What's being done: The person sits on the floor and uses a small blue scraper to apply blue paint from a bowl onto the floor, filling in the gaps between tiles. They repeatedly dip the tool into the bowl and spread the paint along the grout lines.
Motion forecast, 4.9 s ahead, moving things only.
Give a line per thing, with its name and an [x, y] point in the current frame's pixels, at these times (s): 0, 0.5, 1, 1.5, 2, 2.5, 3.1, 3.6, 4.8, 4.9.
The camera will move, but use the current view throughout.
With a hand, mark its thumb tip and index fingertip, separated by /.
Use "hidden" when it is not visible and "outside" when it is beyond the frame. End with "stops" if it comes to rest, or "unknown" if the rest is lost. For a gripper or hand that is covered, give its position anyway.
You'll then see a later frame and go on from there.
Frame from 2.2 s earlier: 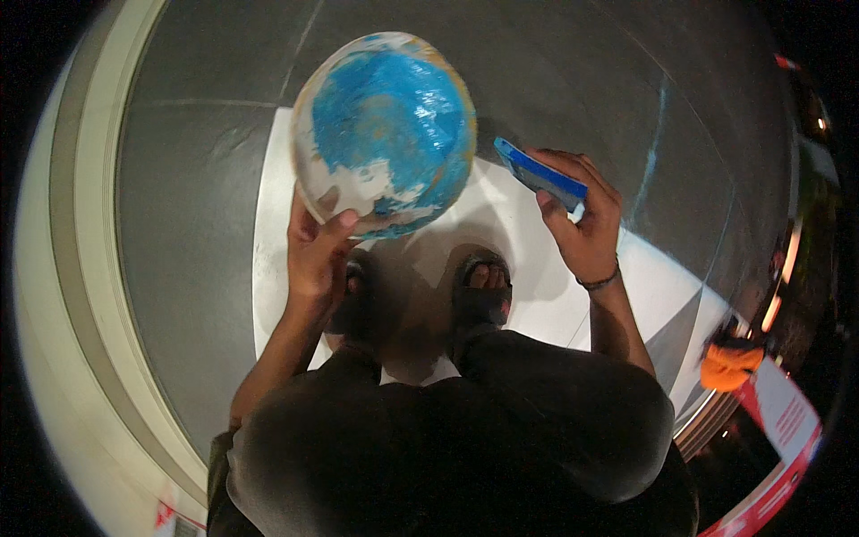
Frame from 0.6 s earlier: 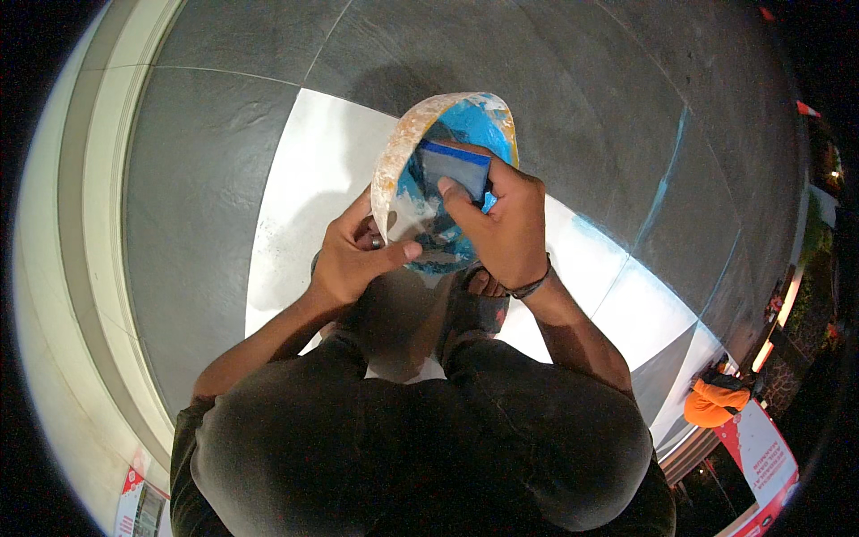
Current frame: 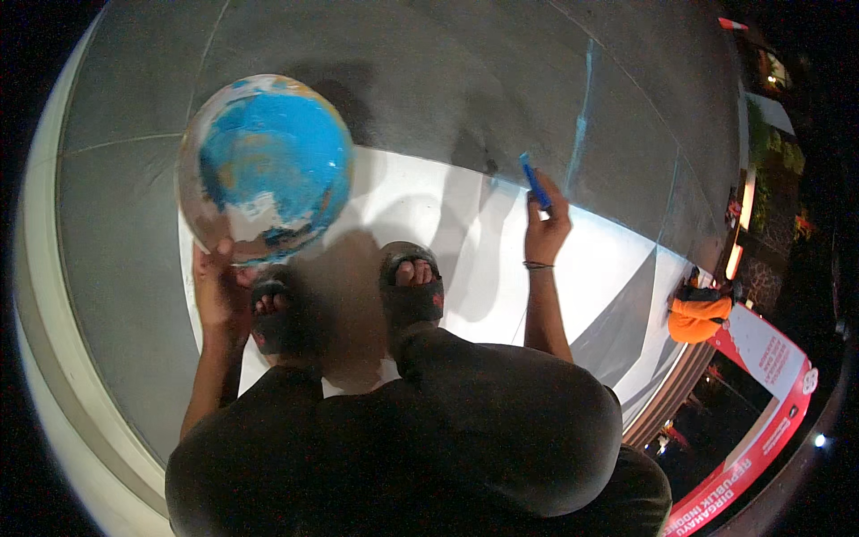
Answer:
white bowl of blue paint: [266, 169] [247, 171] [247, 172] [249, 169] [247, 174] [242, 164] [237, 169] [233, 169] stops
small blue scraper: [536, 183] [481, 197] [511, 192] [446, 210] [454, 207] [480, 174] [473, 192] [477, 170] [422, 184] [406, 190]
left hand: [224, 245]/[219, 217] [205, 238]/[207, 217] [207, 239]/[209, 217] [203, 244]/[211, 220] [206, 244]/[209, 219] [207, 234]/[209, 212] [204, 239]/[208, 217] [203, 234]/[204, 213] [200, 239]/[206, 216] [199, 239]/[205, 216]
right hand: [527, 199]/[534, 176] [487, 218]/[484, 189] [506, 199]/[515, 195] [448, 232]/[449, 200] [466, 222]/[465, 196] [472, 184]/[480, 176] [477, 211]/[475, 186] [471, 177]/[483, 171] [420, 196]/[418, 169] [421, 204]/[415, 176]

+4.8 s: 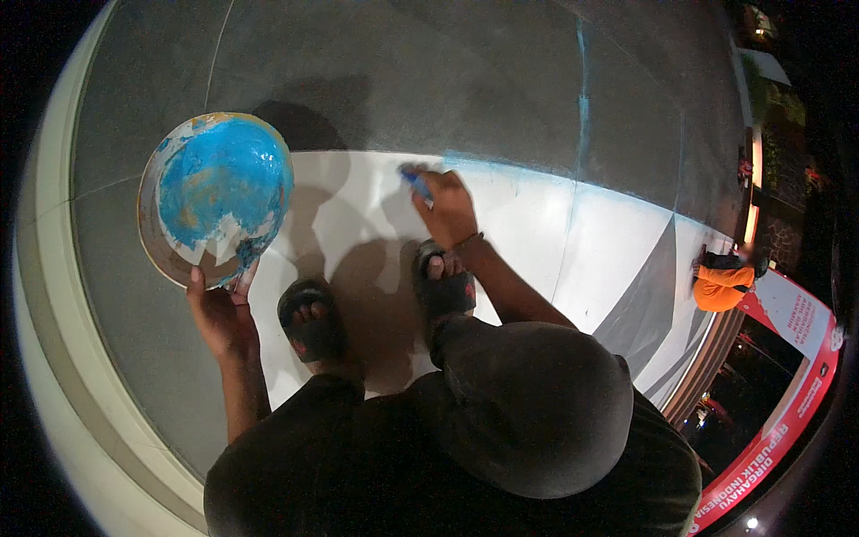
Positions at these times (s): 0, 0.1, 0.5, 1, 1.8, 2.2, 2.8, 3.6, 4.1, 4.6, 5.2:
white bowl of blue paint: [215, 199] [216, 199] [209, 202] [213, 202] [216, 204] [245, 190] [236, 211] [203, 220] stops
small blue scraper: [416, 183] [400, 191] [442, 184] [410, 176] [429, 150] [410, 139] [257, 136] [454, 150] [465, 171] [406, 174] [493, 159]
left hand: [192, 271]/[200, 246] [192, 271]/[199, 246] [193, 268]/[202, 246] [194, 268]/[204, 246] [203, 271]/[211, 249] [239, 254]/[225, 228] [267, 273]/[227, 231] [204, 281]/[199, 266] [195, 287]/[201, 266] stops
right hand: [416, 196]/[410, 168] [419, 204]/[407, 176] [458, 201]/[443, 177] [416, 189]/[412, 161] [428, 160]/[429, 142] [407, 152]/[416, 133] [250, 153]/[262, 131] [464, 169]/[452, 145] [471, 186]/[461, 159] [410, 193]/[401, 161] [490, 171]/[495, 153]

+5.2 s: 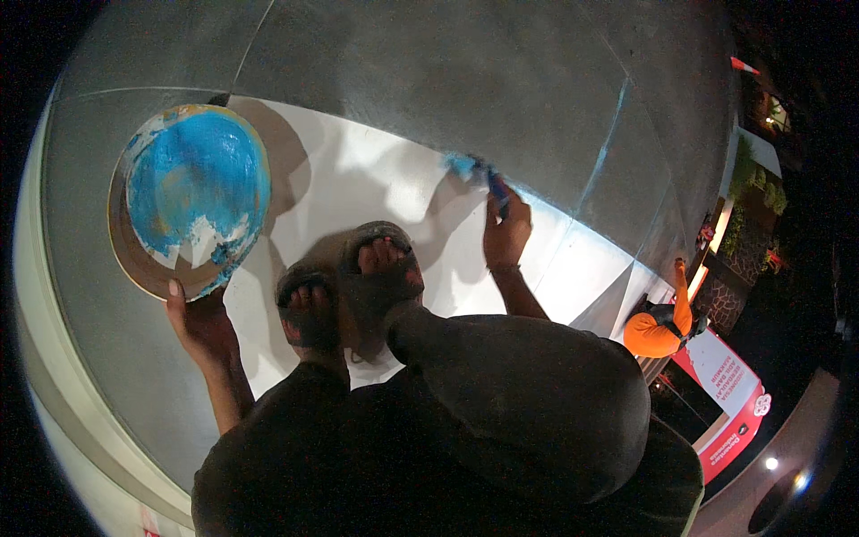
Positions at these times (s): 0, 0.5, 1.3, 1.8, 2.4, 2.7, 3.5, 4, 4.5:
white bowl of blue paint: [189, 201] [189, 203] [193, 200] [185, 203] [190, 201] [181, 209] [183, 205] [185, 203] [237, 190]
small blue scraper: [497, 188] [428, 177] [408, 159] [421, 172] [422, 140] [408, 154] [431, 142] [445, 144] [348, 142]
left hand: [170, 288]/[175, 253] [170, 286]/[172, 252] [172, 283]/[174, 250] [169, 287]/[173, 253] [171, 287]/[176, 253] [168, 289]/[170, 257] [170, 287]/[172, 254] [175, 291]/[175, 252] [235, 277]/[205, 232]
right hand: [491, 199]/[501, 182] [439, 198]/[429, 164] [409, 178]/[413, 151] [432, 191]/[420, 166] [419, 153]/[426, 128] [418, 176]/[403, 150] [440, 159]/[434, 135] [442, 155]/[445, 133] [346, 161]/[354, 130]

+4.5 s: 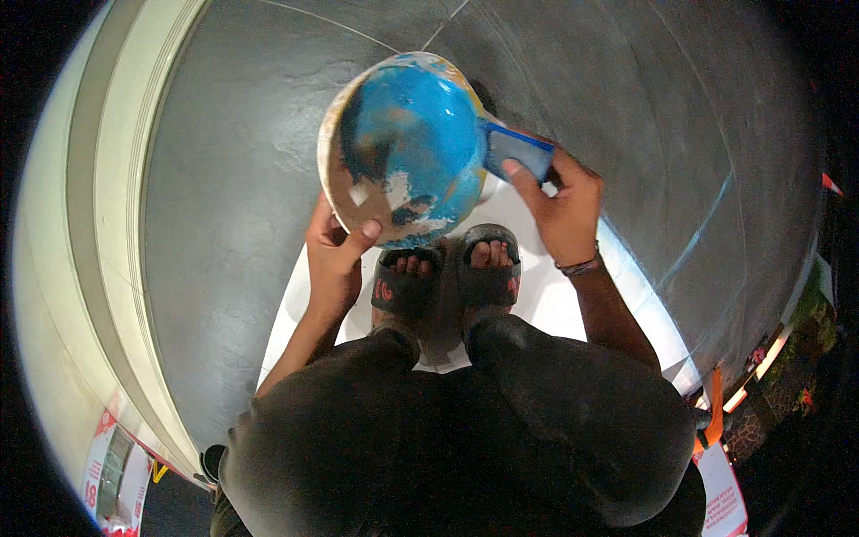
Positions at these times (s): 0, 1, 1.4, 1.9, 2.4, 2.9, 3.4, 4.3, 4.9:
white bowl of blue paint: [404, 150] [393, 145] [320, 145] [327, 142] [330, 143] [327, 145] [330, 145] [327, 143] [203, 99]
small blue scraper: [517, 152] [527, 154] [555, 191] [581, 194] [544, 158] [526, 177] [519, 131] [530, 148] [504, 151]
left hand: [375, 223]/[351, 174] [361, 215]/[344, 178] [293, 204]/[286, 182] [296, 204]/[291, 178] [296, 205]/[292, 178] [296, 206]/[289, 182] [298, 203]/[291, 179] [294, 204]/[289, 180] [134, 161]/[156, 143]
right hand: [512, 167]/[523, 145] [534, 165]/[528, 147] [555, 216]/[560, 185] [575, 204]/[588, 190] [544, 171]/[550, 145] [534, 196]/[532, 169] [517, 133]/[528, 128] [524, 153]/[531, 135] [505, 155]/[504, 145]

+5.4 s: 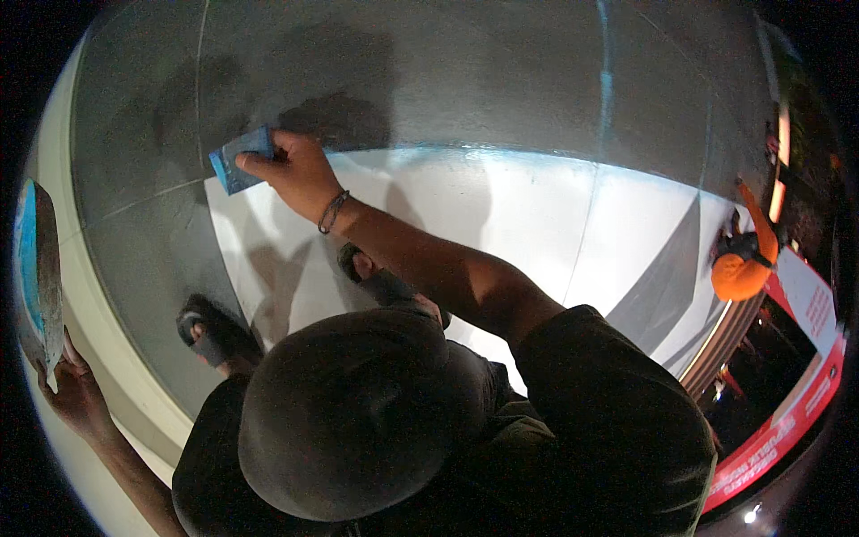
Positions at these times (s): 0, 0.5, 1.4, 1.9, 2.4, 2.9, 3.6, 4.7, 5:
white bowl of blue paint: [39, 278] [70, 253] [115, 256] [105, 270] [104, 279] [110, 279] [110, 284] [101, 288] [105, 289]
small blue scraper: [243, 160] [276, 208] [278, 306] [267, 223] [307, 181] [303, 174] [275, 235] [120, 250] [114, 246]
left hand: [52, 367]/[51, 329] [70, 326]/[74, 300] [110, 318]/[124, 286] [107, 330]/[117, 300] [103, 340]/[111, 310] [103, 342]/[114, 312] [103, 345]/[113, 316] [118, 346]/[115, 309] [122, 349]/[120, 310]
right hand: [240, 163]/[249, 160] [275, 218]/[286, 203] [265, 328]/[276, 293] [268, 237]/[269, 212] [322, 203]/[299, 179] [297, 189]/[309, 173] [289, 249]/[267, 226] [116, 265]/[123, 242] [113, 262]/[118, 240]

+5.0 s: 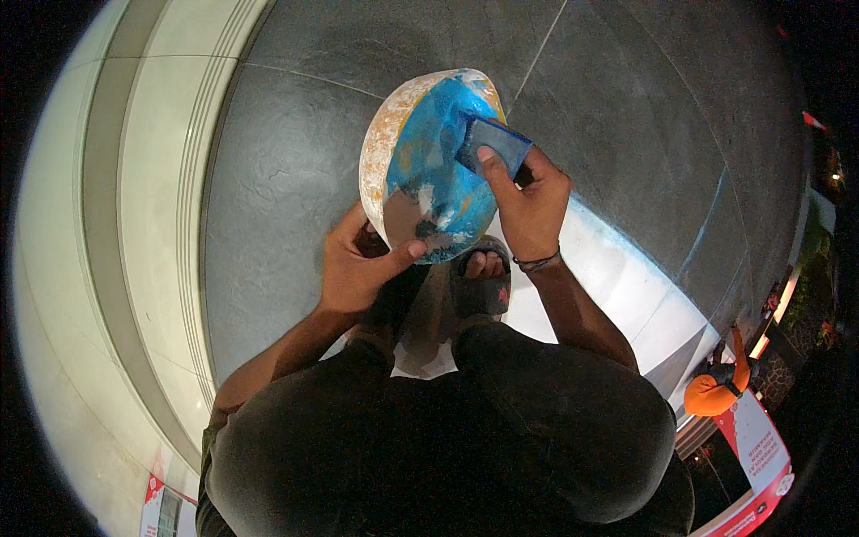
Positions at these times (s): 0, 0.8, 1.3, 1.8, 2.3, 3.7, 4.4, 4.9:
white bowl of blue paint: [432, 165] [393, 153] [348, 137] [345, 140] [346, 139] [345, 135] [389, 158] [427, 184]
small blue scraper: [493, 145] [579, 170] [555, 194] [568, 192] [544, 187] [566, 192] [505, 171] [474, 151]
left hand: [423, 247]/[405, 199] [360, 212]/[357, 192] [308, 191]/[315, 177] [305, 192]/[309, 179] [306, 191]/[311, 178] [300, 195]/[308, 181] [367, 226]/[359, 195] [415, 259]/[401, 209]
right hand: [484, 157]/[490, 143] [580, 185]/[581, 168] [551, 219]/[551, 192] [565, 192]/[573, 197] [549, 210]/[548, 179] [560, 204]/[570, 190] [499, 183]/[506, 155] [469, 163]/[473, 127]

